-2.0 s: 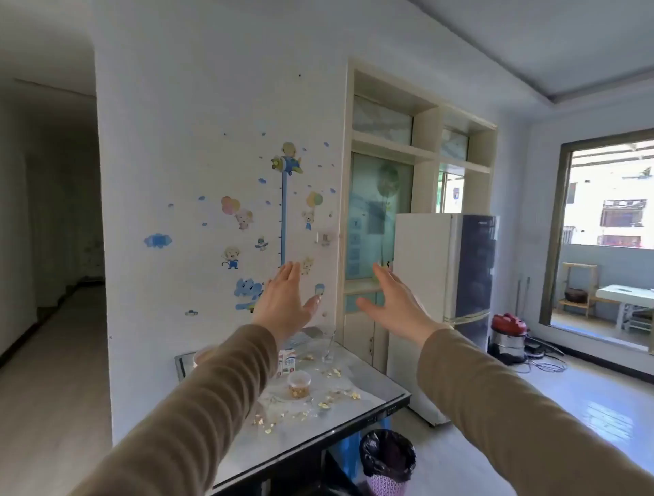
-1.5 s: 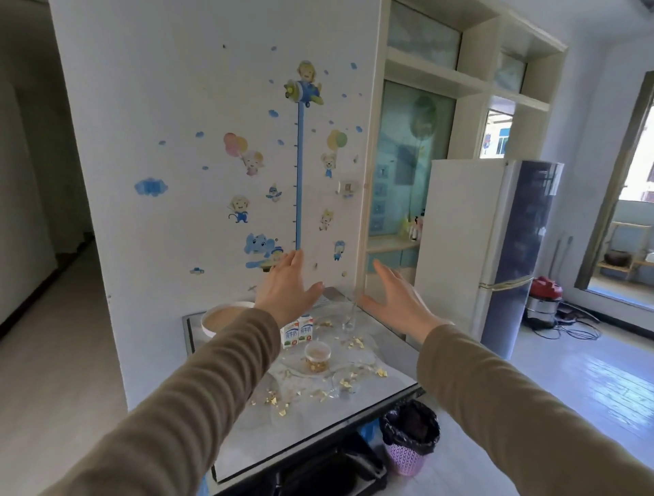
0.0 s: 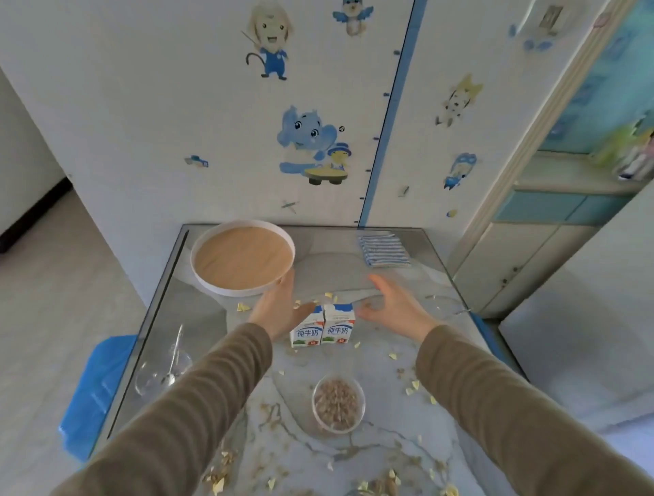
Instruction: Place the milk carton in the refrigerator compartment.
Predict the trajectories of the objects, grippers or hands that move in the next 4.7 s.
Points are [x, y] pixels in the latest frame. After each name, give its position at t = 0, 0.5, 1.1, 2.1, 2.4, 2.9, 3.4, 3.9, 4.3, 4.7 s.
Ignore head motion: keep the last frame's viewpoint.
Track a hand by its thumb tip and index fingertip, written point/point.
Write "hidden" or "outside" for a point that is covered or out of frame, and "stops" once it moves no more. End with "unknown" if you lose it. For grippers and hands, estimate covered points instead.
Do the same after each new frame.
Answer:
white and blue milk carton: [307, 327] [307, 327] [311, 313] [511, 317] outside outside outside outside outside outside
white and blue milk carton: [338, 324] [338, 324] [345, 313] [603, 339] outside outside outside outside outside outside
left hand: [315, 301]/[294, 269] [304, 333]/[283, 311] [307, 318]/[301, 300] [506, 314]/[499, 278] outside outside outside outside outside outside
right hand: [355, 307]/[368, 272] [342, 332]/[350, 311] [344, 321]/[345, 302] [611, 343]/[614, 306] outside outside outside outside outside outside

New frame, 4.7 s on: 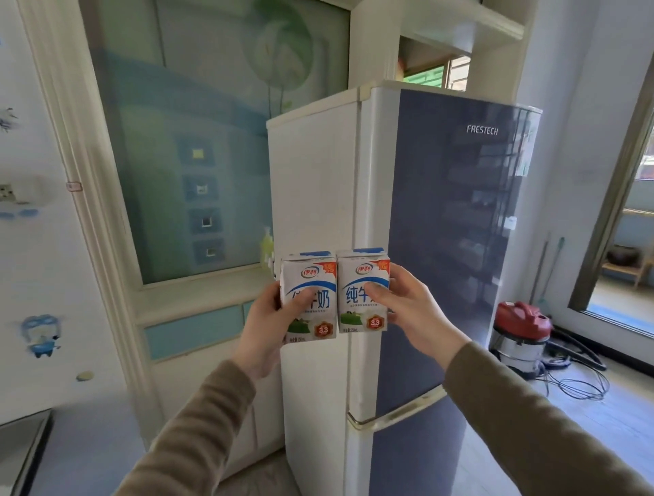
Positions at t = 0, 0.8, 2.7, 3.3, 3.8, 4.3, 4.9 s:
white and blue milk carton: [309, 297] [360, 285] [356, 367] [365, 373] [414, 427] [432, 444] [444, 321]
white and blue milk carton: [363, 290] [362, 242] [341, 328] [351, 332] [400, 365] [418, 368] [436, 276]
blue-gray upper refrigerator door: [445, 251] [445, 251] [401, 282] [426, 299] [487, 287] [584, 293] [542, 253]
left hand: [311, 293]/[310, 281] [363, 283]/[356, 270] [368, 371]/[342, 348] [380, 378]/[351, 353] [436, 443]/[395, 390] [462, 463]/[405, 393] [467, 318]/[431, 294]
right hand: [367, 286]/[367, 264] [377, 243]/[352, 249] [386, 398]/[391, 402] [422, 428]/[412, 425] outside outside [456, 288]/[433, 285]

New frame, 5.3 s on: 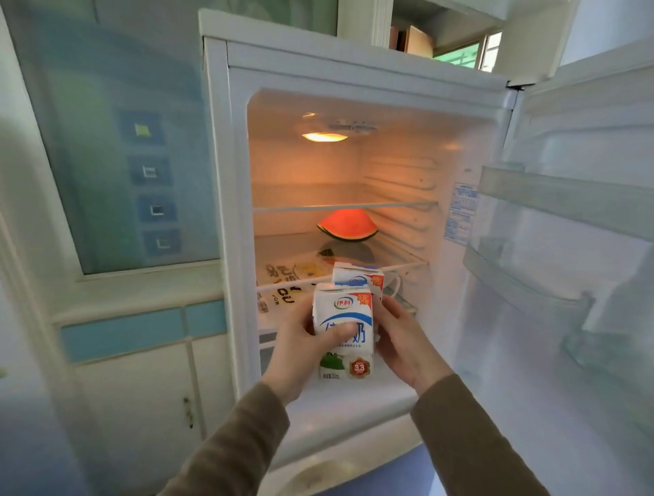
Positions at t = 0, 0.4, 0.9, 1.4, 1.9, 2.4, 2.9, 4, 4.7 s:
white and blue milk carton: [343, 331] [320, 272] [305, 243] [300, 244] [299, 243] [294, 235] stops
white and blue milk carton: [361, 280] [364, 266] [339, 239] [331, 240] [329, 241] [320, 232] [320, 232] [324, 237] [324, 237]
left hand: [354, 329]/[344, 300] [326, 269]/[317, 254] [313, 240]/[301, 231] [306, 240]/[293, 229] [306, 245]/[287, 226] [299, 237]/[281, 224] [299, 241]/[271, 225] [354, 331]/[329, 297] outside
right hand: [369, 296]/[354, 290] [370, 261]/[364, 255] [346, 233]/[339, 229] [334, 233]/[326, 231] [320, 250]/[326, 230] [313, 241]/[315, 229] [312, 243]/[316, 227] [387, 308]/[399, 284] outside

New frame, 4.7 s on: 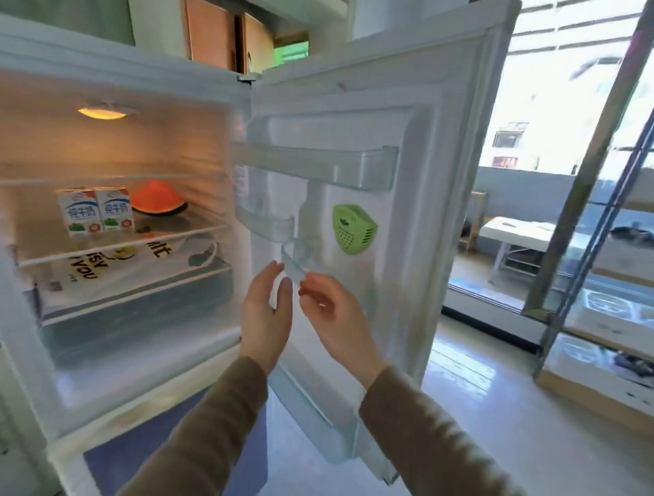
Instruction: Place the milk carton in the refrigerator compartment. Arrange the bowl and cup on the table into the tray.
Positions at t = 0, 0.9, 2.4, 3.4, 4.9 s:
blue-gray upper refrigerator door: [353, 240] [331, 252] [170, 230] [159, 217] [79, 215]
left hand: [286, 279]/[281, 261] [355, 303]/[337, 274] [4, 301]/outside outside outside
right hand: [301, 298]/[300, 277] [445, 272]/[431, 263] [91, 264]/[99, 225] [85, 252]/[72, 222] outside

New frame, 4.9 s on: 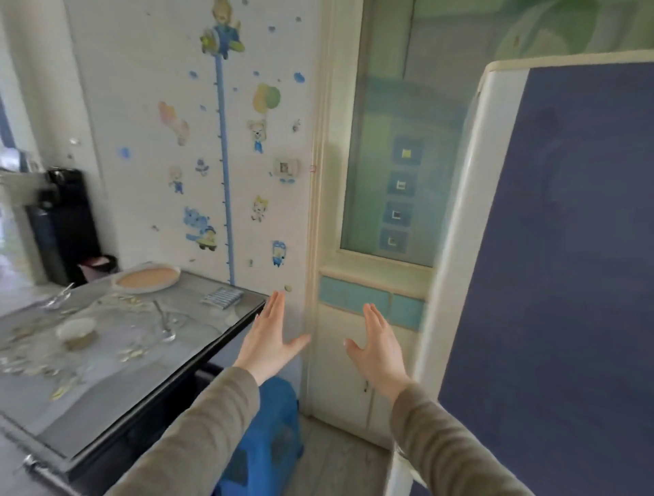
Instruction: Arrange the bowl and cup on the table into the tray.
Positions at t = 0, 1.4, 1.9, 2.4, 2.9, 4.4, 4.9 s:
clear plastic bowl of oats: [77, 332] [77, 332] [77, 332] [77, 332] [77, 332] [93, 292] [113, 267]
left hand: [311, 328]/[278, 282] outside outside outside [25, 307]/[29, 291] [76, 294]/[88, 288] [99, 268]/[109, 264]
right hand: [346, 335]/[368, 297] outside/[42, 298] outside/[28, 280] outside/[25, 285] [57, 303]/[86, 292] [84, 291]/[99, 288] [111, 264]/[121, 263]

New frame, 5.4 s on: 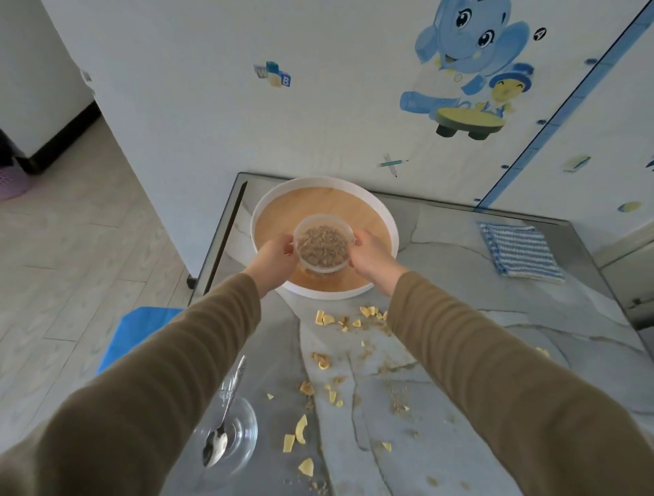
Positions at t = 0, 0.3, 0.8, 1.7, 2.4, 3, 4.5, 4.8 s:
clear plastic bowl of oats: [324, 244] [323, 255] [326, 256] [319, 258] stops
small glass bowl with spoon: [220, 435] [220, 435] [220, 435] [220, 435] [217, 436] [255, 289] [267, 225] [269, 230]
left hand: [296, 248]/[301, 240] [294, 254]/[299, 253] [303, 257]/[301, 254] [221, 408]/[211, 377] [185, 461]/[197, 477] [236, 299]/[222, 292] [257, 231]/[252, 238] [293, 264]/[295, 262]
right hand: [350, 242]/[346, 232] [347, 253]/[342, 246] [353, 259]/[350, 245] [297, 392]/[304, 369] [255, 430]/[247, 426] [279, 294]/[281, 297] [287, 227]/[290, 220] [300, 259]/[299, 252]

